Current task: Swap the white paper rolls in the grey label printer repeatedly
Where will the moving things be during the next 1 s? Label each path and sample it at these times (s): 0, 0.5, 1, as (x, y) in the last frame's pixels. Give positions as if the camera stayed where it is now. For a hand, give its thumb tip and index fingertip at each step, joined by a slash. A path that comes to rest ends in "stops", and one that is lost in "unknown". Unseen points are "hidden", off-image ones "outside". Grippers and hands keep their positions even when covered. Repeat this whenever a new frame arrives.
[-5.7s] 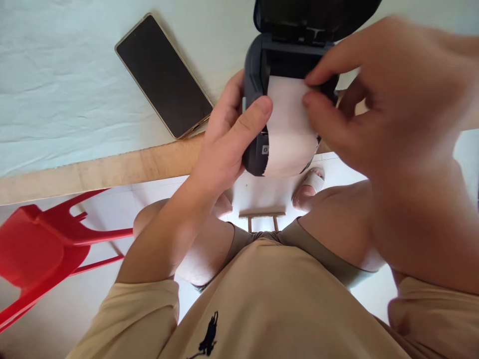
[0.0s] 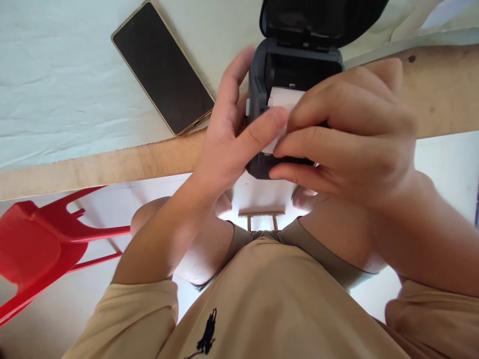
grey label printer: (293, 100) (294, 100) (301, 106)
white paper roll with wide black core: (284, 108) (296, 118) (298, 156)
left hand: (283, 104)/(277, 54) (291, 132)/(276, 50) (294, 152)/(287, 53)
right hand: (288, 170)/(288, 150) (311, 145)/(325, 89) unknown

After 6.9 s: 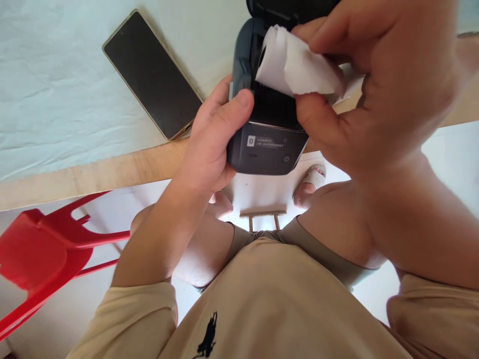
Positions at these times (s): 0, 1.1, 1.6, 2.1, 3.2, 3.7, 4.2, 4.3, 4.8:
grey label printer: (272, 98) (275, 92) (282, 84) (279, 87) (282, 94) (280, 94) (279, 96) (278, 96) (280, 100)
white paper roll with narrow core: (298, 66) (281, 114) (275, 133) (274, 147) (275, 153) (276, 149) (273, 154) (273, 154) (268, 155)
left hand: (249, 84)/(272, 79) (275, 127)/(260, 67) (273, 136)/(262, 63) (272, 148)/(259, 53) (256, 101)/(265, 69) (230, 75)/(273, 76) (225, 80)/(260, 74) (227, 81)/(259, 72) (231, 83)/(266, 101)

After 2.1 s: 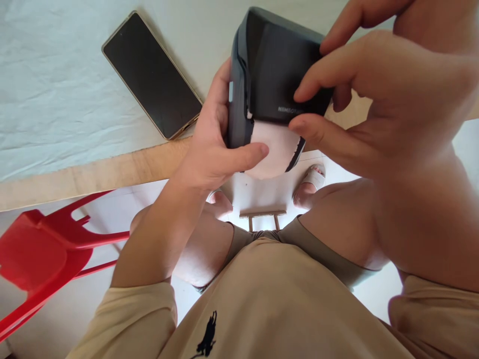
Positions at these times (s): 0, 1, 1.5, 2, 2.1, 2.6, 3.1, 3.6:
grey label printer: (277, 85) (279, 92) (277, 92) (277, 94) (276, 95) (277, 99) (278, 91) (278, 89)
white paper roll with narrow core: (272, 146) (273, 151) (274, 148) (272, 152) (271, 153) (266, 154) stops
left hand: (270, 146)/(257, 52) (254, 99)/(263, 67) (227, 73)/(271, 74) (223, 78)/(258, 72) (225, 80)/(256, 70) (228, 81)/(263, 99) (226, 87)/(256, 94) (225, 93)/(241, 107)

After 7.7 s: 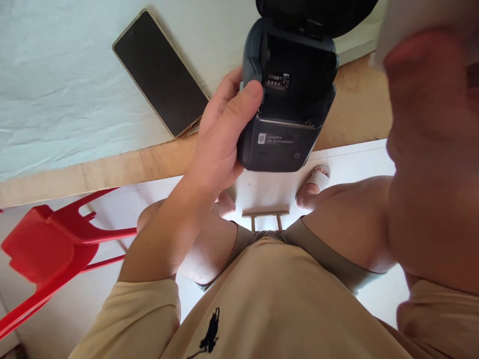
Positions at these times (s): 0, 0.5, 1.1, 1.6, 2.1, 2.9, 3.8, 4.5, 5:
grey label printer: (288, 92) (285, 97) (288, 97) (289, 96) (292, 94) (297, 102) (296, 97) (298, 111) (292, 94)
white paper roll with wide black core: hidden (312, 67) (291, 111) (292, 116) (296, 120) (286, 162) (302, 110) (305, 126) (352, 74)
left hand: (256, 84)/(269, 71) (276, 103)/(276, 70) (280, 104)/(275, 77) (285, 133)/(276, 70) (283, 143)/(277, 70) (279, 104)/(280, 69) (278, 94)/(288, 67) (286, 104)/(292, 78) (251, 80)/(277, 83)

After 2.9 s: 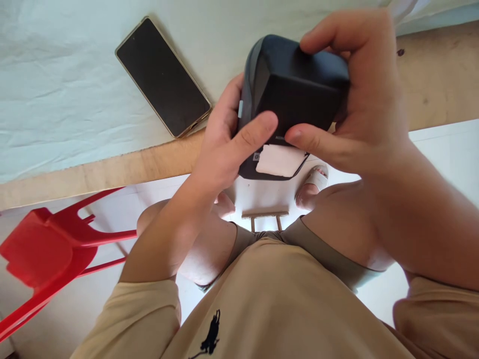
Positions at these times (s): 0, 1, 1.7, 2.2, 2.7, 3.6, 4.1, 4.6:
grey label printer: (290, 102) (289, 98) (292, 110) (286, 94) (281, 95) (279, 97) (277, 95) (283, 100)
white paper roll with wide black core: (281, 160) (296, 109) (300, 125) (342, 76) outside hidden hidden hidden
left hand: (273, 104)/(273, 71) (273, 94)/(281, 70) (280, 104)/(285, 80) (247, 82)/(272, 84) (241, 82)/(262, 94) (237, 83)/(257, 93) (239, 83)/(265, 80) (258, 88)/(271, 77)

